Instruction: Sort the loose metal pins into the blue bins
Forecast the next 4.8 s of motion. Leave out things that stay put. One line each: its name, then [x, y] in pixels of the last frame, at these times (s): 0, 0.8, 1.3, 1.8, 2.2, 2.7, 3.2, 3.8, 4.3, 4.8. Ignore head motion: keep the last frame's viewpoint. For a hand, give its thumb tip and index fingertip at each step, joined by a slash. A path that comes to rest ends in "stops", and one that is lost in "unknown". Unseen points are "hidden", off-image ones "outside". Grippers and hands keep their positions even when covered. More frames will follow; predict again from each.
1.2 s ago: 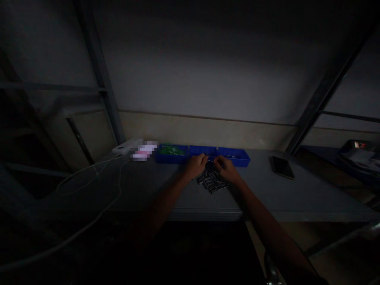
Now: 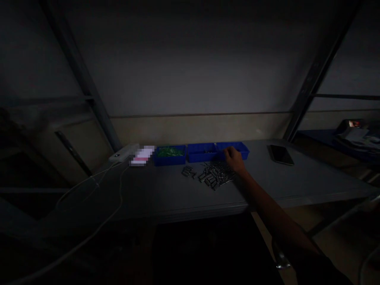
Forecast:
metal pin: [224, 151] [229, 151] [216, 154] [211, 160] hidden hidden hidden hidden hidden hidden
right hand: [225, 150]/[224, 153] [232, 146]/[231, 146] [215, 158]/[213, 159] [211, 164]/[208, 166] [225, 150]/[225, 147] [220, 153]/[216, 149] [219, 151]/[217, 153] [219, 151]/[219, 153] [212, 160]/[210, 160] [213, 156]/[213, 160]

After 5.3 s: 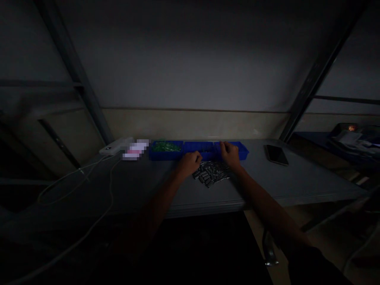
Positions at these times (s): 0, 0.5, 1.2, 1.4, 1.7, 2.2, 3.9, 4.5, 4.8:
left hand: [201, 158]/[201, 160] [195, 167]/[196, 167] [199, 154]/[203, 152] [202, 152]/[203, 153] [202, 152]/[201, 156] [202, 153]/[202, 155] [205, 169]/[203, 168] [198, 157]/[199, 158] [199, 153]/[201, 158]
right hand: [221, 143]/[221, 152] [225, 141]/[225, 151] [207, 156]/[206, 156] [209, 152]/[209, 158] [208, 152]/[209, 158] [209, 151]/[211, 157] [212, 148]/[212, 152] [203, 159]/[199, 157] [204, 155]/[200, 155]

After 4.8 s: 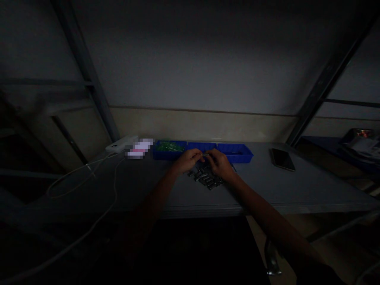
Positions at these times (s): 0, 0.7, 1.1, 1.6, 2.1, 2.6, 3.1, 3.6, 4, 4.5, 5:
left hand: [202, 154]/[203, 159] [203, 154]/[205, 158] [202, 155]/[202, 162] [206, 157]/[207, 156] [195, 148]/[198, 149] [204, 150]/[206, 149] [205, 154]/[210, 153] [210, 171]/[210, 170] [207, 159]/[208, 160] [211, 158]/[214, 156] [212, 158]/[213, 159]
right hand: [207, 156]/[203, 156] [208, 155]/[209, 162] [207, 157]/[207, 163] [208, 155]/[209, 162] [219, 148]/[218, 155] [211, 170]/[214, 170] [214, 166]/[213, 168] [217, 162]/[216, 165] [212, 167]/[211, 164] [215, 162]/[214, 165] [215, 162]/[213, 161]

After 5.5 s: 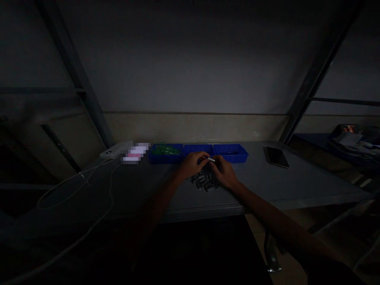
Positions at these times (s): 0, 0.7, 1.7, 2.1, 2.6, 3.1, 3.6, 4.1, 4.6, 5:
left hand: [208, 160]/[210, 158] [208, 159]/[209, 159] [210, 161]/[211, 160] [209, 160]/[209, 161] [208, 162]/[212, 157] [208, 159]/[209, 158] [209, 163]/[211, 157] [208, 159]/[209, 161] [205, 160]/[206, 162] [197, 172]/[203, 174]
right hand: [211, 163]/[210, 161] [211, 162]/[211, 161] [213, 162]/[211, 162] [212, 162]/[211, 159] [213, 162]/[212, 163] [212, 163]/[212, 160] [214, 161]/[212, 163] [210, 163]/[210, 158] [213, 159]/[213, 162] [213, 151]/[214, 152]

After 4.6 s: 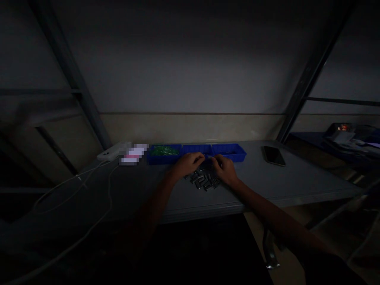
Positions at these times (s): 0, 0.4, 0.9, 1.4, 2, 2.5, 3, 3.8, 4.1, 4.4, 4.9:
left hand: [204, 160]/[205, 162] [196, 172]/[202, 174] [202, 171]/[203, 170] [204, 167]/[204, 166] [206, 161]/[208, 161] [207, 166]/[208, 162] [207, 160]/[205, 166] [207, 160]/[206, 166] [208, 162]/[209, 161] [207, 160]/[206, 165] [207, 162]/[209, 159]
right hand: [212, 159]/[211, 162] [212, 151]/[212, 152] [213, 154]/[214, 155] [210, 161]/[211, 152] [207, 168]/[207, 166] [213, 161]/[212, 166] [210, 165]/[209, 163] stops

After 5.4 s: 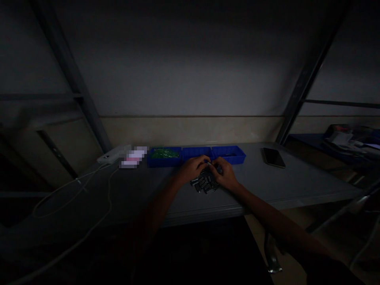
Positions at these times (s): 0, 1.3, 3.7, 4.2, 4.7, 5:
left hand: [207, 165]/[211, 162] [206, 163]/[208, 162] [185, 181]/[187, 172] unknown

